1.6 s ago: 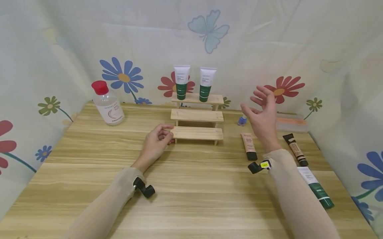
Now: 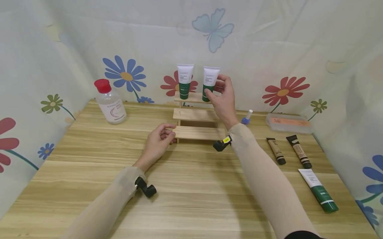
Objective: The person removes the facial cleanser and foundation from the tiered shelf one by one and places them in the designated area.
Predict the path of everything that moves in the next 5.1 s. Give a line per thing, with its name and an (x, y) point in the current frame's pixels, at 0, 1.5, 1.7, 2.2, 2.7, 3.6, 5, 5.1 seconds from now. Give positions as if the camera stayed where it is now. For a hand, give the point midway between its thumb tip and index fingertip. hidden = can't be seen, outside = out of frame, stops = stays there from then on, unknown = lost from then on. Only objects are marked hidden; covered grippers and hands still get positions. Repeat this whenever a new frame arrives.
white and green facial cleanser tube: (209, 84) (240, 92) (252, 99) (278, 115) (292, 133) (297, 171) (293, 184) (294, 186)
right hand: (206, 84) (235, 93) (245, 99) (272, 115) (286, 132) (289, 167) (288, 179) (289, 179)

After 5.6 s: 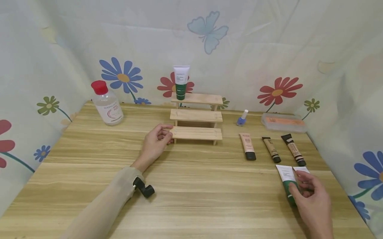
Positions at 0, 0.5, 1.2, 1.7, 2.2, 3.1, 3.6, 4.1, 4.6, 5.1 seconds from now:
white and green facial cleanser tube: (181, 82) (181, 82) (181, 82) (181, 82) (181, 82) (181, 82) (181, 83) (183, 82) (197, 81) (226, 91)
right hand: (287, 175) (290, 160) (262, 118) (234, 99) (208, 85) (179, 81) (179, 83) (181, 82) (194, 82) (221, 92)

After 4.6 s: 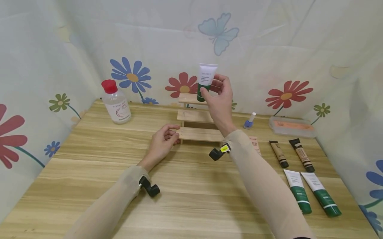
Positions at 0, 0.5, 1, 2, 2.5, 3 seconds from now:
white and green facial cleanser tube: (206, 82) (235, 93) (271, 116) (271, 163) (268, 180) (264, 186)
right hand: (203, 83) (230, 93) (266, 115) (266, 161) (263, 174) (259, 178)

